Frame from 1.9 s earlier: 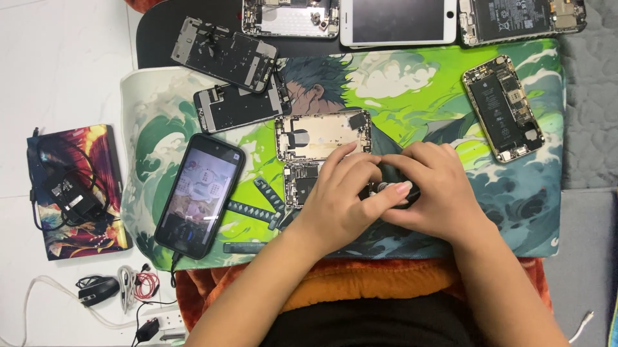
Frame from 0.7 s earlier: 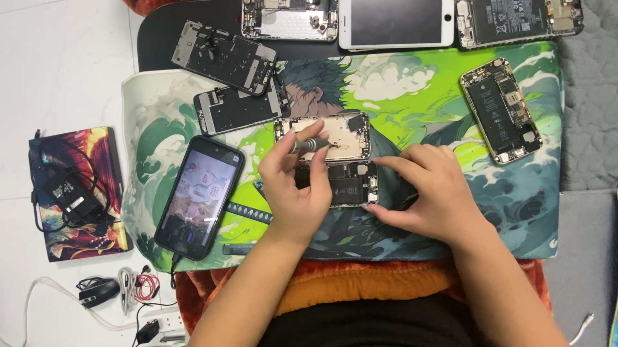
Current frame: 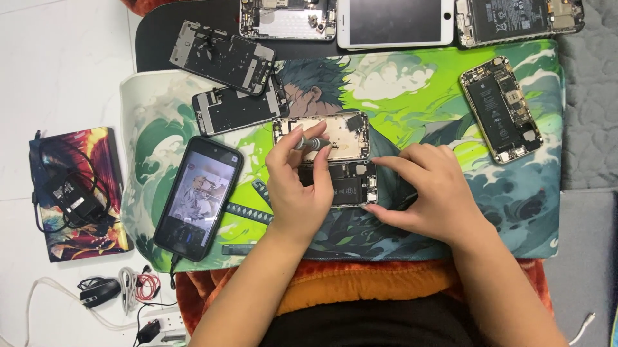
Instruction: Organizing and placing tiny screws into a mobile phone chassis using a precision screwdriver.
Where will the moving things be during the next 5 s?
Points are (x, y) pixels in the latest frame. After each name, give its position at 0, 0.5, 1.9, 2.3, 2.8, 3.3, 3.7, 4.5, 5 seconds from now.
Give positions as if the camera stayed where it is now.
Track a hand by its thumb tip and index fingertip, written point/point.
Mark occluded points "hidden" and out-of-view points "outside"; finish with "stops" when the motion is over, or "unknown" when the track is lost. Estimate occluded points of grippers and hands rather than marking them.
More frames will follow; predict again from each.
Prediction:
silver precision screwdriver: (313, 144) (290, 139) (296, 143) (297, 144) (354, 173) (362, 184) (365, 186) hidden hidden
left hand: (325, 151)/(298, 132) (304, 142)/(258, 123) (315, 148)/(275, 131) (315, 149)/(278, 132) (373, 178)/(358, 155) (375, 188)/(374, 168) (374, 191)/(375, 170) (374, 198)/(382, 189) (375, 198)/(393, 195)
right hand: (370, 204)/(374, 159) (341, 150)/(338, 140) (338, 150)/(335, 148) (341, 155)/(339, 140) (386, 181)/(391, 178) (368, 205)/(378, 160) stops

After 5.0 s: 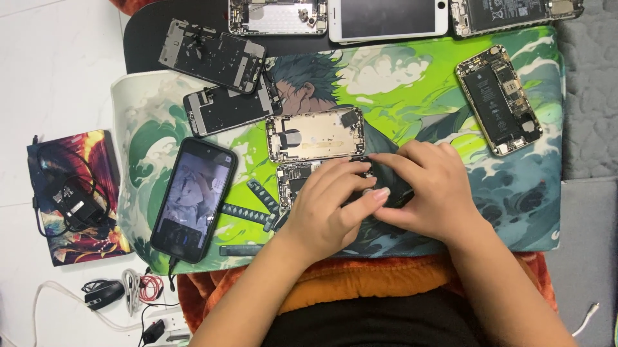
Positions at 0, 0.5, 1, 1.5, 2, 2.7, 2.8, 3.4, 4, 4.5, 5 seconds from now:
silver precision screwdriver: hidden (372, 194) (370, 196) (369, 196) (369, 194) (309, 119) (308, 119) (304, 122) (291, 120) stops
left hand: (370, 196)/(388, 193) (378, 201)/(399, 196) (375, 197)/(390, 196) (375, 203)/(394, 198) (368, 200)/(390, 195) (321, 128)/(299, 92) (322, 128)/(301, 93) (319, 131)/(297, 95) (309, 130)/(271, 95) (306, 130)/(265, 96) (307, 132)/(269, 100)
right hand: (369, 201)/(375, 158) (371, 198)/(378, 159) (370, 199)/(376, 158) (368, 200)/(375, 159) (367, 202)/(375, 158) (363, 201)/(370, 156) (363, 200)/(370, 156) (362, 167)/(359, 144) (336, 143)/(329, 133) (332, 141)/(328, 137) (330, 140)/(328, 141)

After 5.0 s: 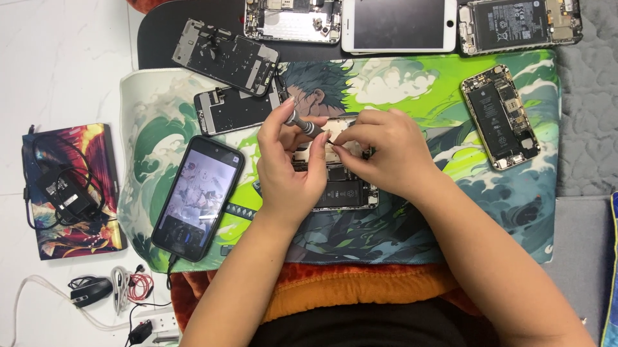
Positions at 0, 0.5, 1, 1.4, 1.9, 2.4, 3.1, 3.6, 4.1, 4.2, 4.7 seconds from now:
silver precision screwdriver: (306, 126) (305, 127) (304, 127) (303, 127) (307, 127) (320, 144) (361, 172) (363, 173) (380, 185) stops
left hand: (321, 136)/(288, 103) (321, 136)/(286, 104) (319, 136)/(284, 104) (318, 135)/(282, 104) (320, 136)/(285, 105) (336, 152)/(307, 121) (372, 179)/(367, 152) (375, 179)/(372, 153) (386, 194)/(394, 185) (383, 194)/(395, 187) (389, 196)/(403, 186)
right hand: (340, 145)/(338, 146) (340, 146)/(337, 146) (339, 144)/(336, 144) (338, 143)/(335, 143) (338, 145)/(335, 144) (386, 109)/(380, 111) (383, 113)/(389, 122) stops

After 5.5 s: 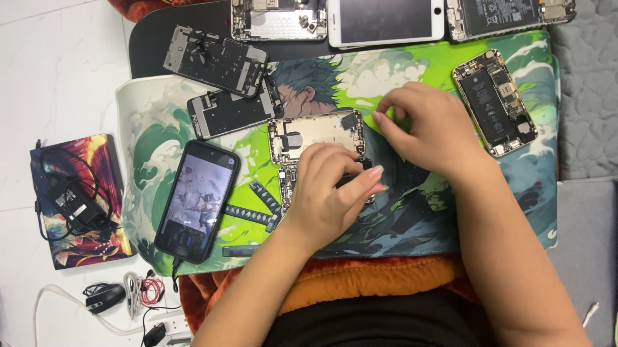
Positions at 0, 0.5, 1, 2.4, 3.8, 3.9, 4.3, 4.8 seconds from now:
silver precision screwdriver: (367, 174) (367, 171) hidden (303, 137) (305, 143) (307, 144) (311, 146) (310, 148)
left hand: (377, 184)/(385, 171) (365, 186)/(384, 176) (374, 184)/(381, 172) (314, 145)/(287, 123) (322, 150)/(278, 124) (325, 152)/(283, 125) (327, 154)/(289, 127) (327, 155)/(289, 130)
right hand: (381, 117)/(382, 117) (378, 183)/(376, 163) (365, 200)/(372, 156) (363, 201)/(369, 155) (346, 157)/(342, 154) (347, 156)/(343, 154) (347, 159)/(345, 156) (357, 167)/(358, 158)

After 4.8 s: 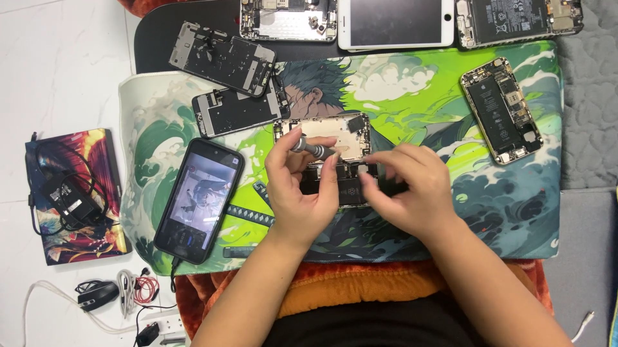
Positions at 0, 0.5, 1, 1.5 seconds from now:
silver precision screwdriver: (318, 151) (331, 156) (324, 148) (327, 148)
left hand: (334, 159)/(298, 132) (346, 162)/(326, 140) (338, 158)/(314, 133) (341, 156)/(320, 132)
right hand: (364, 171)/(365, 162) (365, 210)/(378, 160) stops

